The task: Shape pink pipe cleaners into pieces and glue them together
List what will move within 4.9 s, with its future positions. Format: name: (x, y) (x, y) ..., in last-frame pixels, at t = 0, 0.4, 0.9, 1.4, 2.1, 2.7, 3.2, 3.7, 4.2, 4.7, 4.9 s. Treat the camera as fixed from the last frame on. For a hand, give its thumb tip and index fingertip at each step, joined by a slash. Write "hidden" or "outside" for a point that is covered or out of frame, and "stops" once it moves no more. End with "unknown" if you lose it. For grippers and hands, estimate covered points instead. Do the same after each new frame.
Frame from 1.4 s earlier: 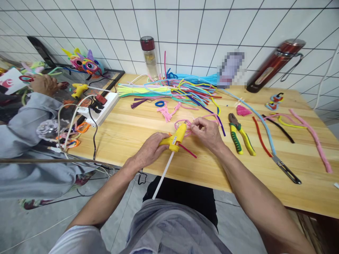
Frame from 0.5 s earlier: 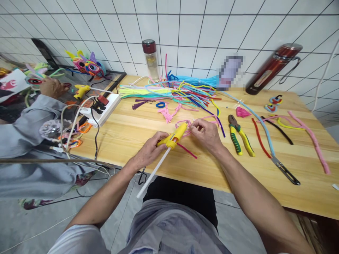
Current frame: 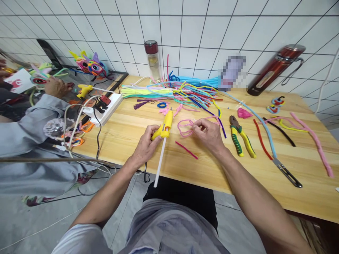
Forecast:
yellow hot glue gun: (166, 126) (136, 113) (133, 116) stops
long thin pink pipe cleaner: (186, 128) (189, 125) (188, 127) (186, 129) (192, 126) (200, 119) (207, 117) (206, 119) (206, 120) (208, 120) (211, 120)
pink pipe cleaner figure: (168, 115) (168, 115) (168, 115) (170, 115) (172, 115) (202, 123) (185, 106) (178, 107) (188, 124) (194, 129) (197, 131)
left hand: (162, 135)/(160, 129) (133, 122)/(132, 118) (129, 124)/(127, 119) (182, 125)/(180, 122) (176, 118)/(171, 125) (184, 121)/(180, 124) (167, 108)/(166, 112) (163, 105)/(162, 111) (169, 108)/(162, 120) (201, 122)/(200, 125) (202, 120)/(201, 126)
right hand: (195, 126)/(194, 130) (196, 125)/(196, 129) (196, 126)/(195, 129) (194, 127)/(194, 131) (200, 126)/(200, 129) (210, 113)/(211, 116) (223, 113)/(224, 116) (222, 117)/(222, 121) (216, 118)/(216, 123) (214, 116)/(214, 124) (219, 114)/(219, 123)

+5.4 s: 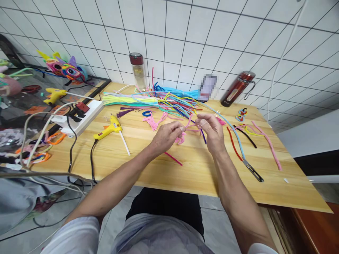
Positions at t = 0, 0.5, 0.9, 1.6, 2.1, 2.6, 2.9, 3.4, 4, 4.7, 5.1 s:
long thin pink pipe cleaner: (193, 127) (189, 129) (187, 129) (188, 129) (188, 128) (192, 128) (192, 126) (189, 127) (187, 119) (187, 121) (189, 120)
left hand: (185, 128)/(181, 136) (186, 131)/(183, 139) (186, 130)/(184, 134) (188, 134)/(186, 133) (184, 130)/(183, 134) (188, 134)/(187, 143) (189, 129)/(189, 139) (189, 132)/(187, 142) (185, 129)/(187, 138) (185, 130)/(186, 138) (187, 131)/(189, 136)
right hand: (201, 119)/(198, 118) (192, 122)/(194, 125) (190, 124)/(191, 127) (191, 123)/(192, 127) (194, 121)/(195, 125) (197, 119)/(198, 121) (199, 118)/(201, 120) (190, 118)/(190, 122) (198, 110)/(187, 117) (189, 117)/(185, 122) (184, 119)/(185, 123)

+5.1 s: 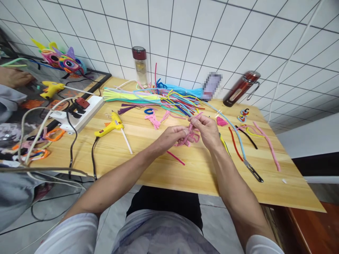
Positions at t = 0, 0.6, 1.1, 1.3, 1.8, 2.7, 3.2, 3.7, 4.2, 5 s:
long thin pink pipe cleaner: (194, 120) (192, 121) (193, 116) (196, 114) (194, 113) (211, 114) (214, 112) (190, 123) (195, 118) (213, 107)
left hand: (192, 131)/(193, 136) (191, 133)/(191, 137) (190, 131)/(189, 139) (191, 130)/(193, 136) (192, 129)/(191, 135) (192, 135)/(190, 138) (193, 133)/(189, 141) (188, 129)/(185, 134) (188, 129)/(188, 134) (189, 133)/(187, 140)
right hand: (189, 119)/(189, 122) (191, 113)/(189, 122) (190, 114)/(188, 122) (192, 111)/(195, 121) (190, 117)/(190, 124) (189, 119)/(188, 126) (193, 115)/(192, 127) (186, 128)/(187, 131) (190, 127)/(193, 130) (187, 123)/(190, 127)

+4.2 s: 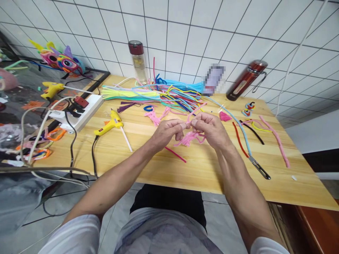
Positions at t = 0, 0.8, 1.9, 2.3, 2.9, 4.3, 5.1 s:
yellow hot glue gun: (113, 121) (113, 121) (114, 119) (112, 101) (162, 135) (163, 133) (163, 132)
long thin pink pipe cleaner: (195, 113) (214, 100) (210, 105) (211, 109) (213, 110) stops
left hand: (187, 125)/(188, 130) (189, 129)/(188, 137) (110, 124)/(108, 122) (115, 113)/(116, 111) (165, 145)/(163, 150) (166, 140)/(167, 138) (165, 140)/(169, 135)
right hand: (190, 122)/(194, 126) (187, 118)/(190, 123) (184, 121)/(185, 121) (186, 119)/(185, 120) (189, 118)/(189, 118) (191, 120)/(189, 118) (190, 120)/(189, 119)

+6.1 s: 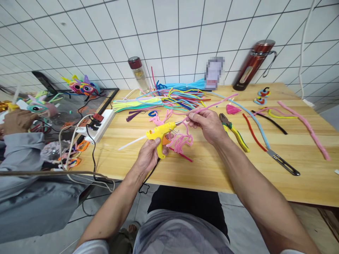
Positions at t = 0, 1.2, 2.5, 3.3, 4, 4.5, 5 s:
left hand: (161, 138)/(167, 132) (167, 143)/(166, 134) unknown

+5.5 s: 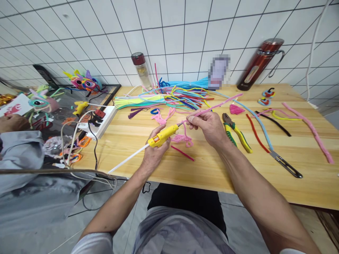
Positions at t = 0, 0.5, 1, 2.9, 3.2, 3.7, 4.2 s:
yellow hot glue gun: (163, 135) (163, 135) (162, 135) hidden (157, 132) (157, 133) (162, 135)
long thin pink pipe cleaner: (216, 107) (214, 107) (212, 108) (211, 109) (208, 110) (206, 111) (209, 110)
pink pipe cleaner figure: (182, 140) (181, 139) (181, 138) (178, 139) (178, 141) (178, 146) (181, 150)
right hand: (188, 118)/(187, 122) (186, 120)/(186, 123) (185, 121)/(184, 125) (185, 120)/(186, 124) (181, 123)/(183, 127) (179, 124)/(180, 128) (182, 121)/(183, 126)

